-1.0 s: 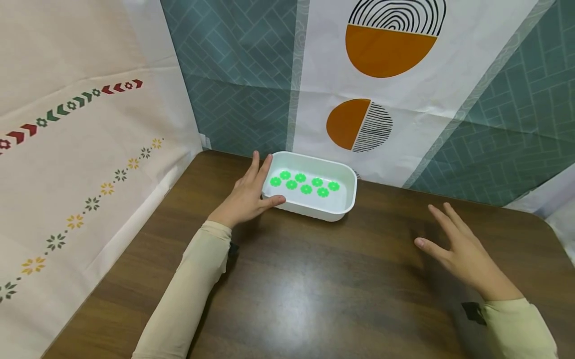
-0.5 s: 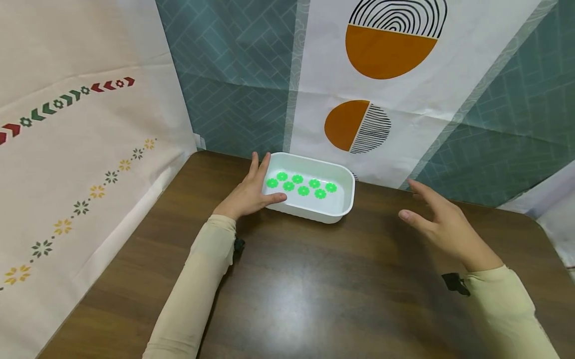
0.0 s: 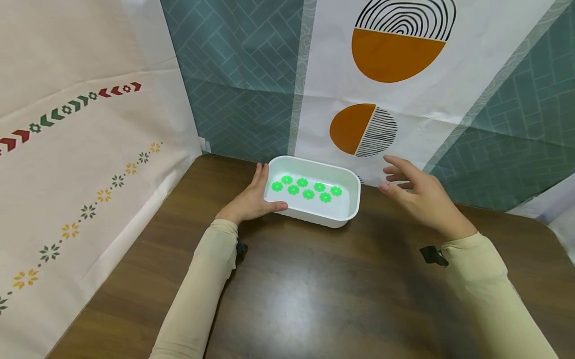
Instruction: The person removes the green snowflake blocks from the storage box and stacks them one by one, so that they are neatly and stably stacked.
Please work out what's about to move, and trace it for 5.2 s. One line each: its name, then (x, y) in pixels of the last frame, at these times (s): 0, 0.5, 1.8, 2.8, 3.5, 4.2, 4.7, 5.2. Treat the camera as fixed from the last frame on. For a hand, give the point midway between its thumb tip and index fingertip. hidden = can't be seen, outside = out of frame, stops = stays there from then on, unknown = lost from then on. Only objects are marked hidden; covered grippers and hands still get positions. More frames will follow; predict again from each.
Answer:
green snowflake block: (278, 186) (278, 186) (278, 186) (278, 186) (278, 188) (284, 173) (292, 165) (304, 159)
right hand: (379, 171) (347, 155) (286, 162) (276, 186) (277, 190) (283, 176) (289, 165) (304, 157)

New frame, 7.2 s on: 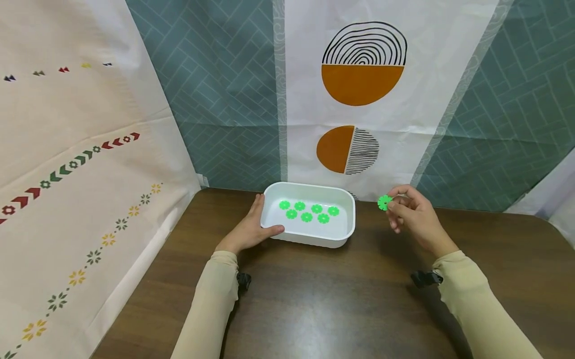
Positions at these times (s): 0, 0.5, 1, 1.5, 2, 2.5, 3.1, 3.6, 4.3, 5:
green snowflake block: (385, 202) (392, 211) (396, 220) (395, 225) (393, 227) stops
right hand: (386, 202) (394, 211) (398, 219) (396, 225) (394, 225) (394, 225) (394, 225) (395, 225) (391, 205) (347, 183)

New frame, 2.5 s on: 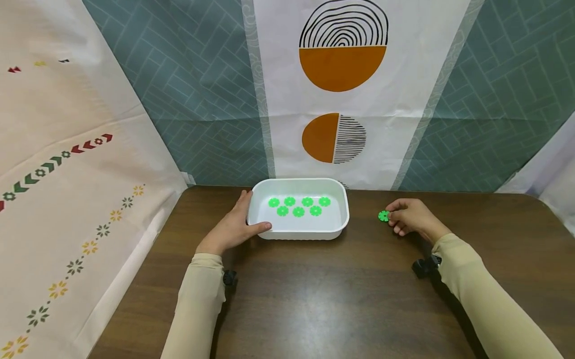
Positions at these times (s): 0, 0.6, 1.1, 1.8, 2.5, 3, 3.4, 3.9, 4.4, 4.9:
right hand: (386, 214) (386, 213) (386, 213) (381, 194) (334, 174) (311, 172) (296, 174) (279, 178) (271, 195) (272, 203)

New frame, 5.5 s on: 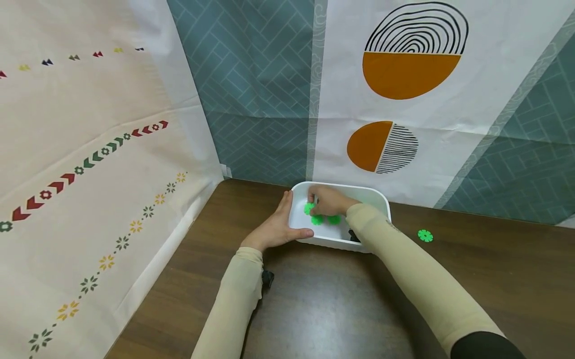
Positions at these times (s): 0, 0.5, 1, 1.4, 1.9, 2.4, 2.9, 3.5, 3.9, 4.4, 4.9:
green snowflake block: (309, 208) (312, 200) (323, 189) (335, 185) (355, 187) (372, 193) (400, 196) (419, 210) (429, 221) (432, 231) (430, 233)
right hand: (308, 209) (310, 203) (318, 190) (334, 183) (353, 185) (371, 190) (398, 194) (418, 208) (428, 219) (433, 229) (431, 231)

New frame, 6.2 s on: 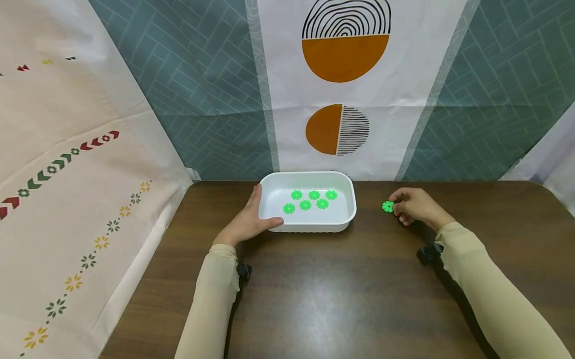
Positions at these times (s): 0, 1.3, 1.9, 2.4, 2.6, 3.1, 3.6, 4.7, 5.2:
right hand: (389, 204) (390, 205) (389, 206) (387, 207) (387, 207) (388, 208) (388, 207) (378, 189) (343, 173)

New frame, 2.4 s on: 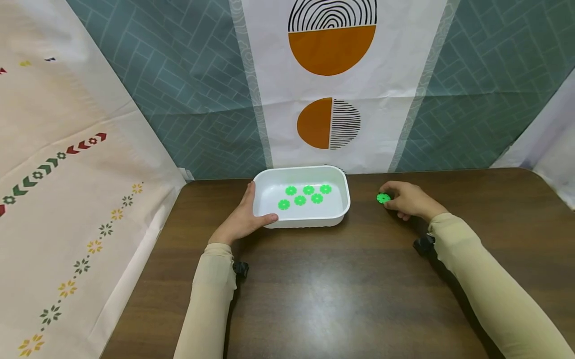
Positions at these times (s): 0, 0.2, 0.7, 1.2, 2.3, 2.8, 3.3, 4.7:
right hand: (381, 199) (381, 199) (382, 200) (382, 200) (371, 182) (336, 168) (303, 163) (278, 201)

